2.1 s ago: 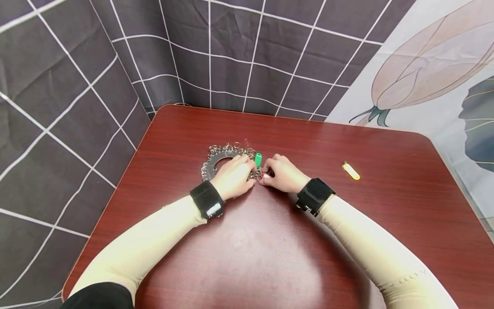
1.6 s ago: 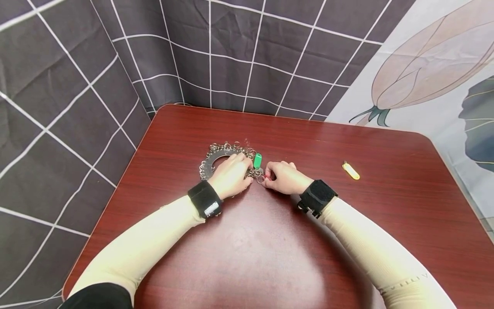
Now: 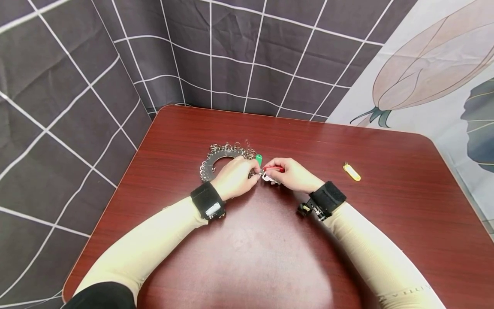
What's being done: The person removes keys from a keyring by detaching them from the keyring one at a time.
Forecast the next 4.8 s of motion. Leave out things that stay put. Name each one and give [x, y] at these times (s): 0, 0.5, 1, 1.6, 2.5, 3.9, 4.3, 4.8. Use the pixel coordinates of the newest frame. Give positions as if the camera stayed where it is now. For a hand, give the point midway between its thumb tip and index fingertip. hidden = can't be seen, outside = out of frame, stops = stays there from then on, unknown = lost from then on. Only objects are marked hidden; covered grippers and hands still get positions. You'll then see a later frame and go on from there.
key with red tag: [272, 173] [266, 172] [260, 169] [265, 170] stops
left hand: [262, 175] [259, 167] [258, 166] [254, 165] [256, 168] [257, 163] stops
right hand: [268, 173] [263, 174] [256, 174] [261, 172] [262, 171] [263, 166] stops

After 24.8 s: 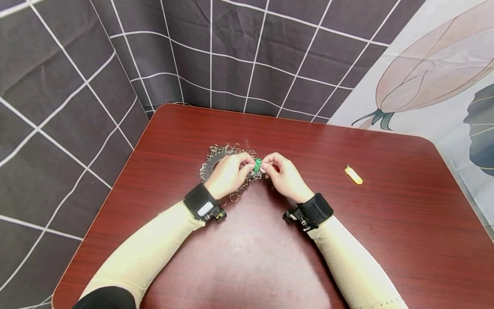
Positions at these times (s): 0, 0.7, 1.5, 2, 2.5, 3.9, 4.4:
key with red tag: [266, 170] [265, 170] [274, 168] [301, 171] [329, 176] hidden [338, 181]
right hand: [266, 165] [266, 167] [278, 162] [305, 165] [329, 170] [326, 162] [266, 173]

